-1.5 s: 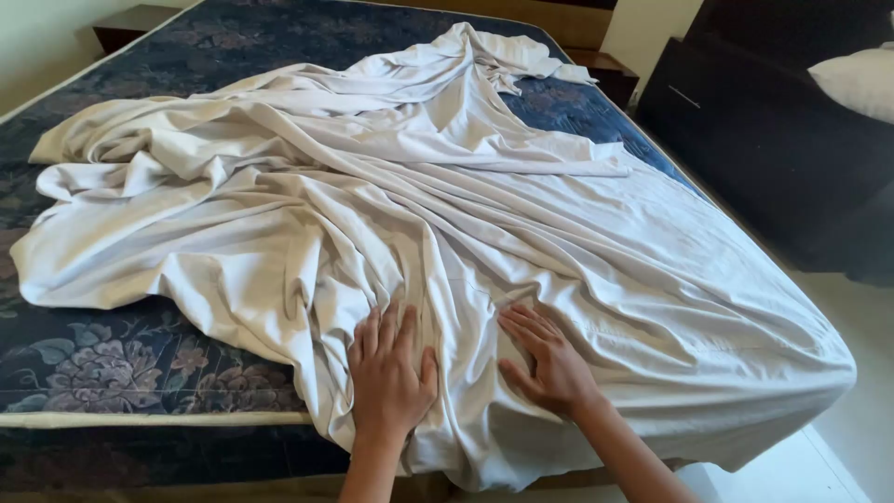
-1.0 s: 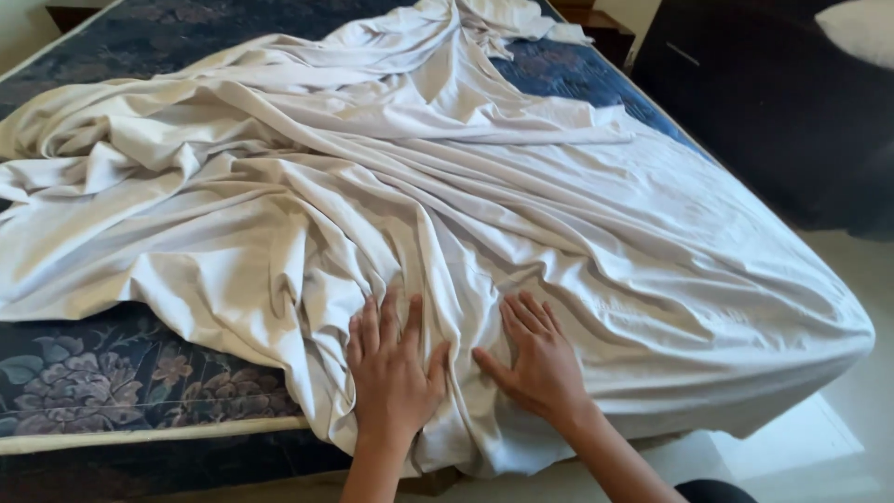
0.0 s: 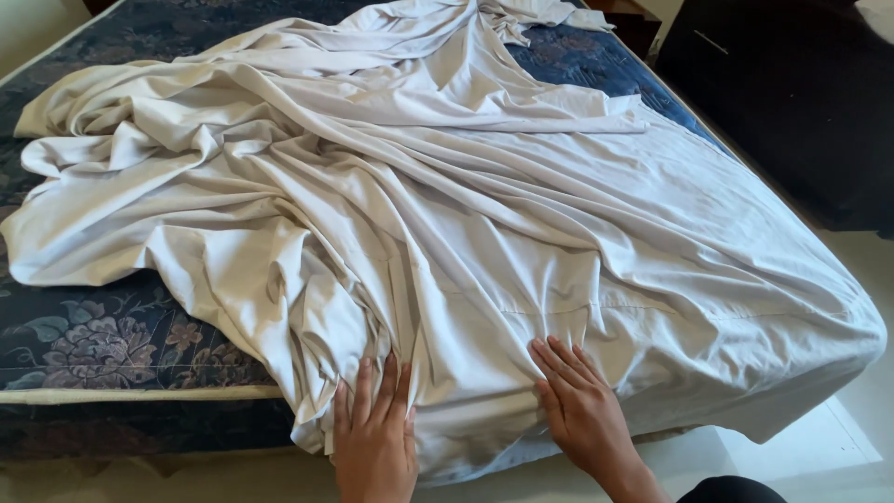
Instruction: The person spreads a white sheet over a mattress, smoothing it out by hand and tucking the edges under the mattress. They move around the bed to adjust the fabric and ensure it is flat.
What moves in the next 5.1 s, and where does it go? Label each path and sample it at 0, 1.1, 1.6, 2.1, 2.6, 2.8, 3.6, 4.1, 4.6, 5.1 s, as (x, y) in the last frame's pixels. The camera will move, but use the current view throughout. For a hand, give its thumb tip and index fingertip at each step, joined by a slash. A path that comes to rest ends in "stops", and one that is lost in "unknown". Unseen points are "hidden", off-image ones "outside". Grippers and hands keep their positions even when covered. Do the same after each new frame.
left hand: (411, 407)/(406, 365) (397, 326)/(383, 297) (361, 383)/(350, 352) (518, 365)/(482, 315) (532, 354)/(531, 313) (532, 353)/(524, 316) (527, 382)/(517, 354) (571, 402)/(563, 355) (633, 376)/(617, 320) (630, 374)/(623, 333)
right hand: (541, 380)/(531, 345) (483, 366)/(477, 331) (475, 415)/(465, 380) (574, 344)/(586, 303) (600, 335)/(608, 296) (609, 328)/(606, 307) (619, 366)/(626, 367) (688, 341)/(688, 331) (710, 325)/(712, 307) (763, 327)/(773, 337)

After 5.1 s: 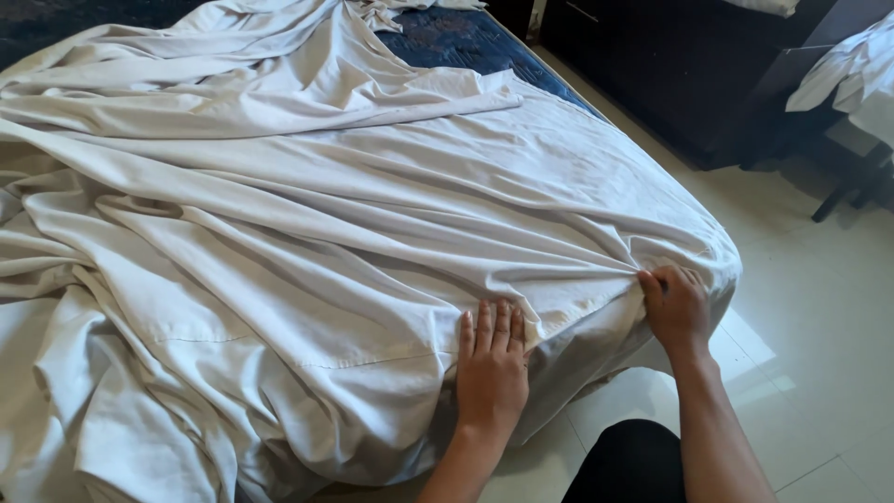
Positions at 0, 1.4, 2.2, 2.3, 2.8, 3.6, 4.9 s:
white bed sheet: (321, 210) (335, 211) (377, 231) (376, 225) (378, 217) (362, 222) (220, 150)
left hand: (528, 346)/(516, 306) (570, 325)/(539, 276) (573, 343)/(567, 297) (543, 345)/(531, 299) (227, 367)/(183, 326) (138, 382)/(59, 362) (78, 389)/outside
right hand: (641, 273)/(652, 279) (706, 254)/(717, 256) (697, 239)/(700, 240) (629, 234)/(644, 227) (313, 346)/(322, 296) (246, 405)/(249, 348) (63, 366)/(52, 292)

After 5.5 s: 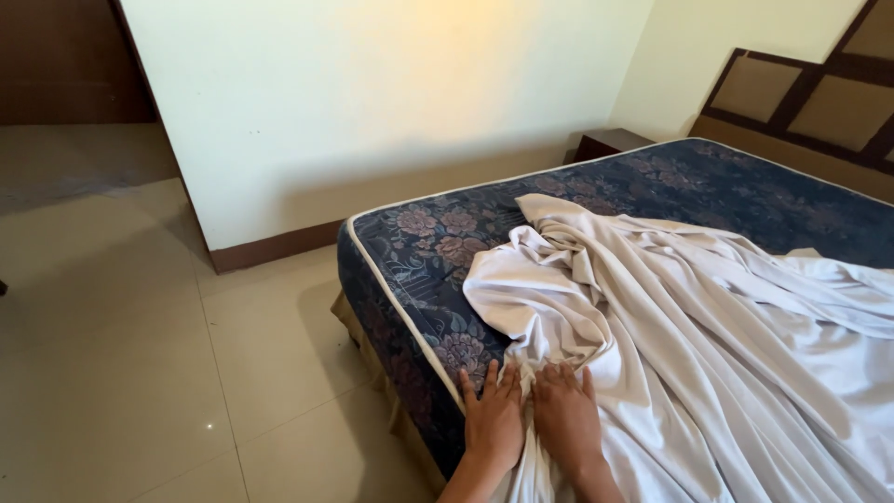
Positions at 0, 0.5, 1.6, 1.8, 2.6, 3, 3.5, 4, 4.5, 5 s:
white bed sheet: (733, 380) (702, 369) (697, 352) (693, 351) (656, 326) (666, 339) (679, 355) (646, 313) (562, 268) (549, 240)
left hand: (520, 399)/(514, 374) (392, 393)/(390, 376) (483, 404)/(443, 384) (474, 399)/(444, 388) (402, 354)/(395, 343) (416, 355)/(392, 332) (500, 410)/(483, 371) (486, 360)/(459, 325) (460, 272)/(443, 252) (451, 276)/(455, 262)
right hand: (537, 396)/(538, 373) (423, 376)/(429, 359) (490, 432)/(509, 383) (498, 429)/(498, 393) (414, 371)/(424, 340) (425, 366)/(420, 348) (499, 388)/(494, 364) (489, 336)/(488, 309) (467, 265)/(473, 239) (466, 255)/(463, 247)

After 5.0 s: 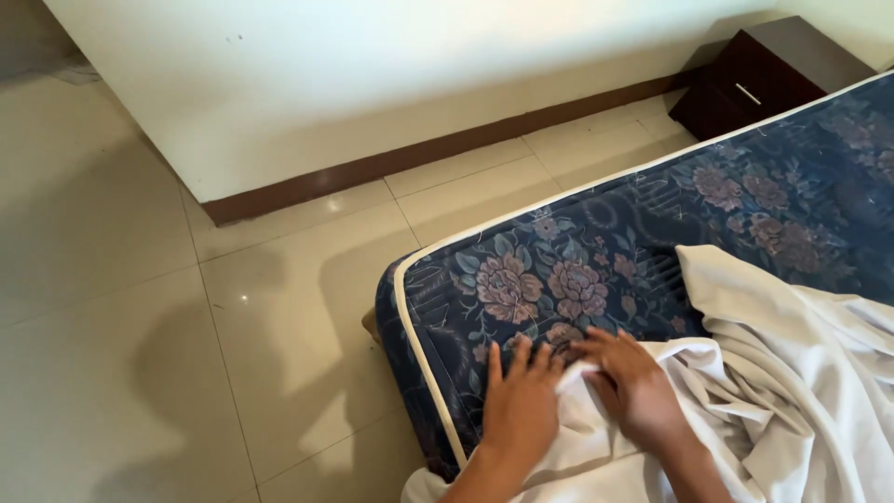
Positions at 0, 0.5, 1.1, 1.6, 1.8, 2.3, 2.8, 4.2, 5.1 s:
white bed sheet: (761, 419) (677, 377) (668, 381) outside outside outside outside outside outside
left hand: (553, 395)/(558, 359) (514, 266)/(513, 241) (517, 266)/(514, 250) (516, 399)/(524, 348) (537, 500)/(579, 469) outside outside outside outside
right hand: (585, 374)/(581, 355) (534, 256)/(539, 240) (540, 256)/(543, 256) (655, 406)/(650, 396) outside outside outside outside outside

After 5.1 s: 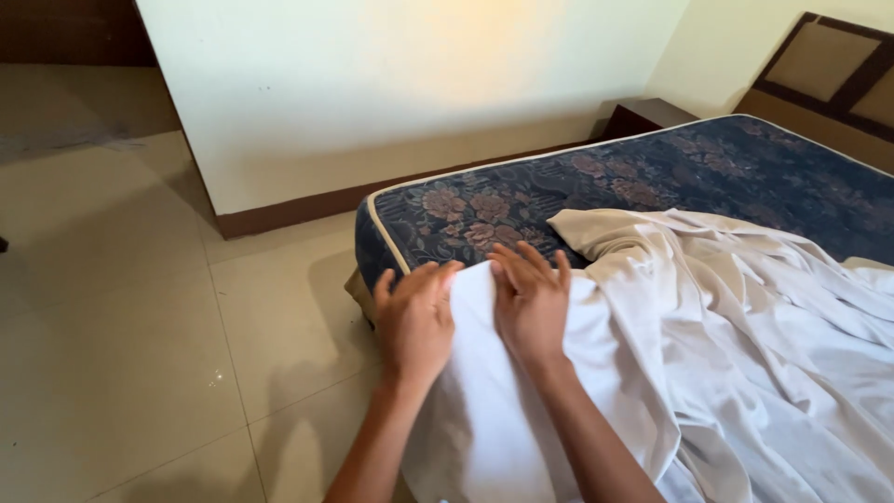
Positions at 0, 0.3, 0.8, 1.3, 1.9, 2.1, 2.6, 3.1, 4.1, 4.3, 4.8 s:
white bed sheet: (726, 377) (682, 370) (617, 325) (511, 235) (492, 226) (492, 221) (489, 213) (481, 229) (529, 269) (542, 273) (597, 319)
left hand: (449, 286)/(458, 268) (390, 333)/(398, 326) (399, 290)/(406, 288) (416, 155)/(419, 156) (409, 165)/(406, 177) (401, 163)/(397, 174) (404, 155)/(400, 166) (407, 181)/(403, 186) (399, 237)/(390, 217) (403, 267)/(387, 242) (450, 359)/(423, 351)
right hand: (497, 264)/(494, 260) (435, 316)/(434, 311) (438, 274)/(439, 275) (448, 142)/(451, 149) (426, 147)/(429, 153) (419, 146)/(423, 152) (413, 134)/(416, 140) (412, 147)/(414, 145) (429, 216)/(429, 209) (433, 247)/(434, 237) (460, 380)/(475, 347)

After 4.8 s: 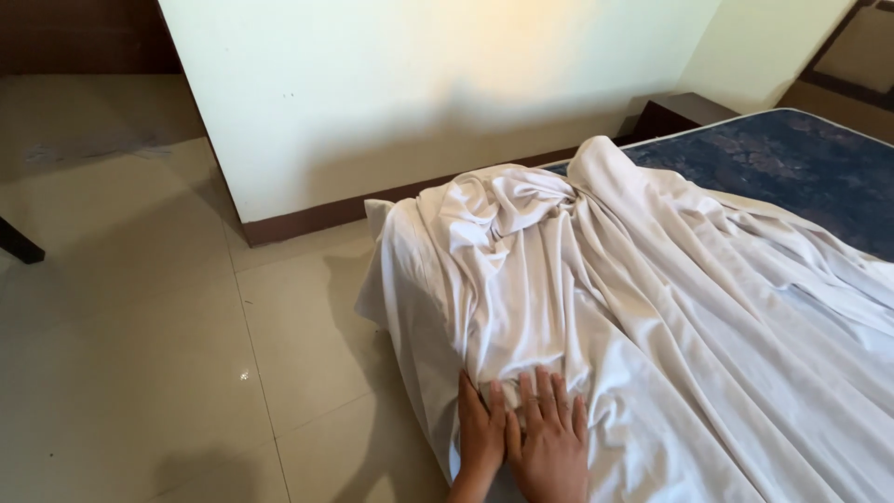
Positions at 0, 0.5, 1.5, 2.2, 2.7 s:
white bed sheet: (670, 342) (709, 375) (758, 404) (793, 429) (782, 402)
left hand: (495, 384)/(462, 372) (578, 456)/(564, 407) outside outside/(699, 472) (729, 470)/(649, 384)
right hand: (512, 414)/(527, 374) (559, 502)/(603, 451) outside outside outside/(777, 477)

